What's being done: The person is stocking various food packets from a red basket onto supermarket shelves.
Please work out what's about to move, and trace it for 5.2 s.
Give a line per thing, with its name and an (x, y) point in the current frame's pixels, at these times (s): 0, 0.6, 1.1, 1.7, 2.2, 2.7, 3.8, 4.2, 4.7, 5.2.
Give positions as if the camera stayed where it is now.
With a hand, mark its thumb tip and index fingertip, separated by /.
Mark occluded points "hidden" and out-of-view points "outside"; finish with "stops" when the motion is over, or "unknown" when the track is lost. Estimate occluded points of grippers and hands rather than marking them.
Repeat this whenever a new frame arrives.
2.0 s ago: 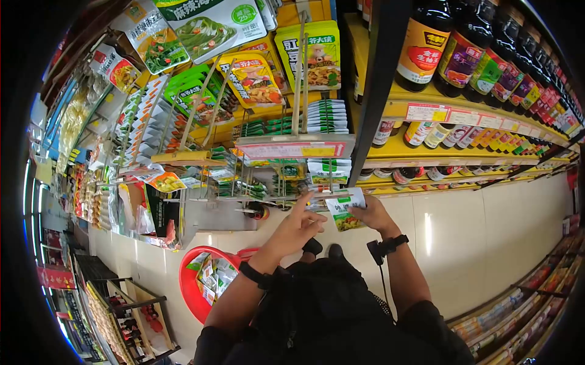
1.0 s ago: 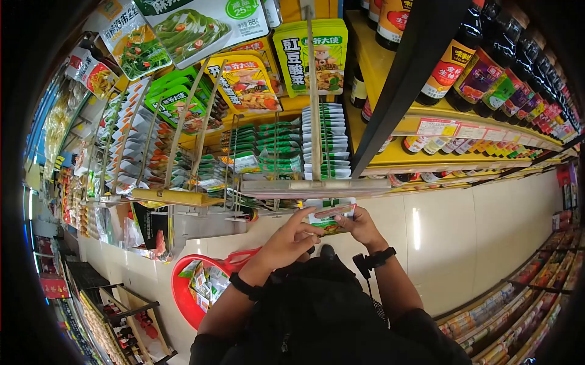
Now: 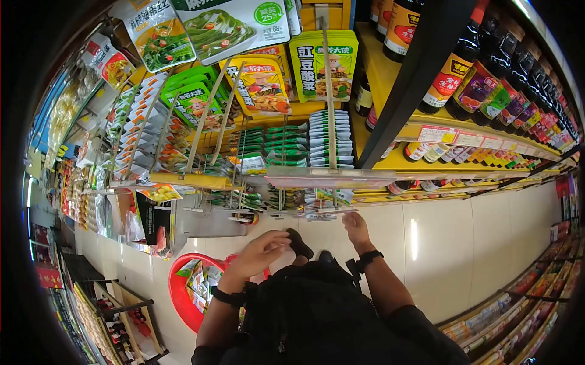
green and white food packet: hidden hidden hidden hidden (229, 292) (219, 281) (188, 294) (189, 295) (206, 303) (211, 299)
green and white food packet: hidden hidden hidden hidden hidden (218, 273) (186, 291) (197, 307) (206, 290) (191, 280)
left hand: (283, 250)/(287, 235) (240, 292)/(242, 291) (234, 300)/(235, 299) (232, 311)/(232, 308) (223, 298)/(223, 298) (222, 278)/(221, 277) (187, 299)/(182, 292) (188, 306)/(184, 300) (184, 291)/(179, 274) (195, 294)/(194, 285)
right hand: (344, 217)/(343, 215) (352, 257)/(352, 256) (352, 265)/(352, 265) (311, 289)/(312, 282) (308, 304)/(312, 297) (305, 310)/(308, 303) (237, 293)/(245, 289) (192, 306)/(191, 284) (210, 310)/(208, 293) (203, 291)/(209, 270)

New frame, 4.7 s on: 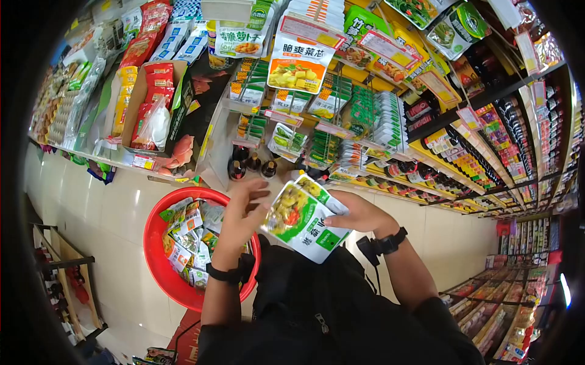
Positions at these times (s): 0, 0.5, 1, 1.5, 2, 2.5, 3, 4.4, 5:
green and white food packet: (301, 222) (290, 222) (308, 206) (313, 215) (325, 205) (374, 191) (386, 170) (366, 161) hidden
green and white food packet: (322, 197) (281, 191) (288, 181) (285, 195) (302, 188) (335, 179) (358, 180) (365, 183) (388, 179)
left hand: (267, 205)/(262, 181) (270, 215)/(268, 203) (284, 216)/(275, 191) (299, 220)/(297, 196) (313, 207)/(307, 190) (339, 183)/(333, 172) (367, 183)/(363, 177) (373, 186)/(367, 180) (394, 179)/(390, 172)
right hand: (326, 222)/(317, 203) (339, 190)/(318, 177) (316, 203)/(312, 192) (320, 207)/(315, 196) (331, 211)/(325, 196) (382, 190)/(375, 184) (397, 168)/(391, 163) (371, 187)/(366, 184) (391, 185)/(380, 175)

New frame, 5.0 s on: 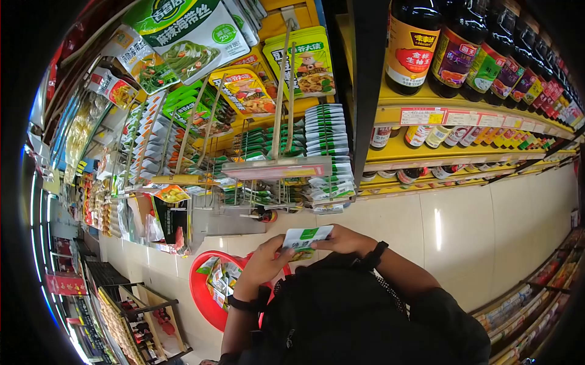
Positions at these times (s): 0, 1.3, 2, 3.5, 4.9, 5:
green and white food packet: (305, 242) (332, 217) (329, 198) (323, 207) hidden hidden
left hand: (292, 251)/(293, 240) (288, 253)/(290, 245) (290, 257)/(292, 249) (266, 266)/(268, 260) (245, 273)/(240, 266) (238, 274)/(235, 269)
right hand: (313, 248)/(303, 236) (339, 212)/(335, 208) (339, 193)/(337, 189) (366, 250)/(367, 251) (327, 294)/(332, 287) (327, 294)/(332, 288)

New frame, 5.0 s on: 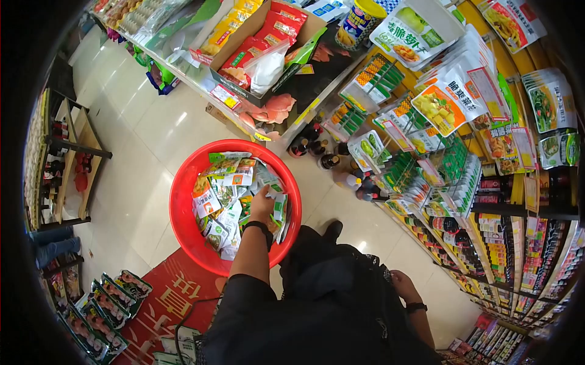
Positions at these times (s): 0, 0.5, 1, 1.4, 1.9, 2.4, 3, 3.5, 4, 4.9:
green and white food packet: (268, 182) (267, 172) (381, 211) (428, 226) (442, 228) (446, 226) (450, 230) (447, 216) hidden hidden
left hand: (270, 197)/(266, 187) (267, 172)/(262, 166) (374, 192)/(375, 195) (418, 207)/(417, 205) (438, 227)/(434, 226) (444, 229)/(441, 227) (445, 232)/(441, 229) (437, 235)/(432, 231) (360, 226)/(356, 223) (291, 216)/(290, 214)
right hand: (390, 278)/(389, 274) (387, 252)/(387, 247) (392, 235)/(390, 212) (429, 232)/(427, 222) (445, 231)/(441, 225) (451, 227)/(446, 222) (456, 229)/(450, 222) (448, 221)/(448, 213) (400, 256)/(395, 258) (402, 260)/(400, 258)

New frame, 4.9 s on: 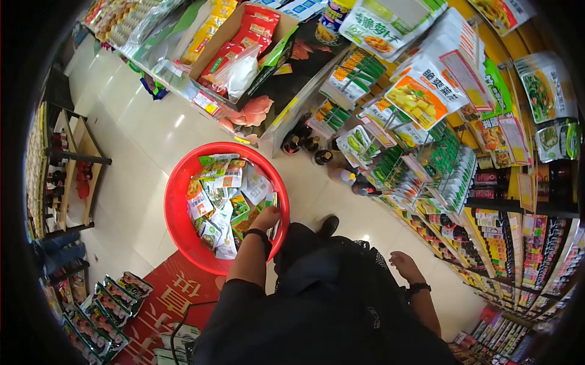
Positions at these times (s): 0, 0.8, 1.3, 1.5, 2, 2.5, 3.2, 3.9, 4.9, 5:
green and white food packet: (269, 203) (257, 209) (426, 213) (439, 232) (434, 236) (439, 220) (438, 245) (434, 231) (436, 225) (436, 225)
left hand: (280, 215)/(280, 213) (267, 216)/(268, 216) (431, 239)/(445, 223) (442, 238)/(457, 223) (430, 233)/(432, 220) (426, 220)/(429, 209) (448, 239)/(448, 235) (456, 234)/(465, 220) (454, 239)/(464, 219) (455, 239)/(464, 219)
right hand: (393, 258)/(391, 256) (383, 238)/(380, 234) (410, 228)/(429, 198) (434, 226)/(432, 212) (446, 228)/(436, 221) (455, 227)/(455, 211) (438, 242)/(446, 226) (443, 225)/(438, 222) (443, 221)/(443, 216) (443, 221)/(443, 216)

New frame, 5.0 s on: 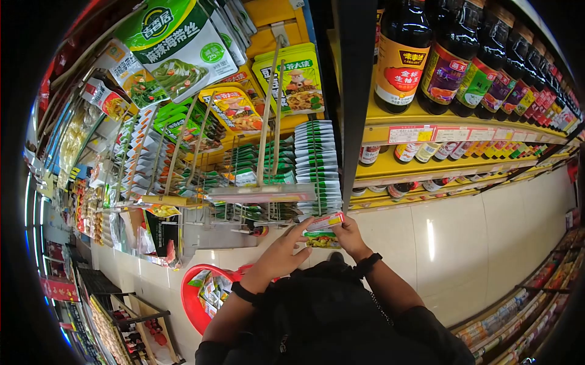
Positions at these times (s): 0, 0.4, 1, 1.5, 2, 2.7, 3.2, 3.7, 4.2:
green and white food packet: (323, 235) (322, 228) (320, 214) stops
left hand: (311, 251)/(311, 219) (309, 251)/(310, 218) (309, 252)/(310, 219) (309, 254)/(310, 220) (310, 256)/(308, 220) (305, 264)/(300, 228) (257, 270)/(255, 257) (236, 310)/(237, 304) (242, 318)/(245, 316)
right hand: (329, 224)/(324, 219) (327, 216)/(323, 213) (331, 218)/(328, 214) (327, 241)/(323, 243) (322, 218)/(312, 215) (320, 217)/(313, 214) (339, 244)/(334, 247) (357, 278)/(356, 277) (313, 306)/(316, 302)

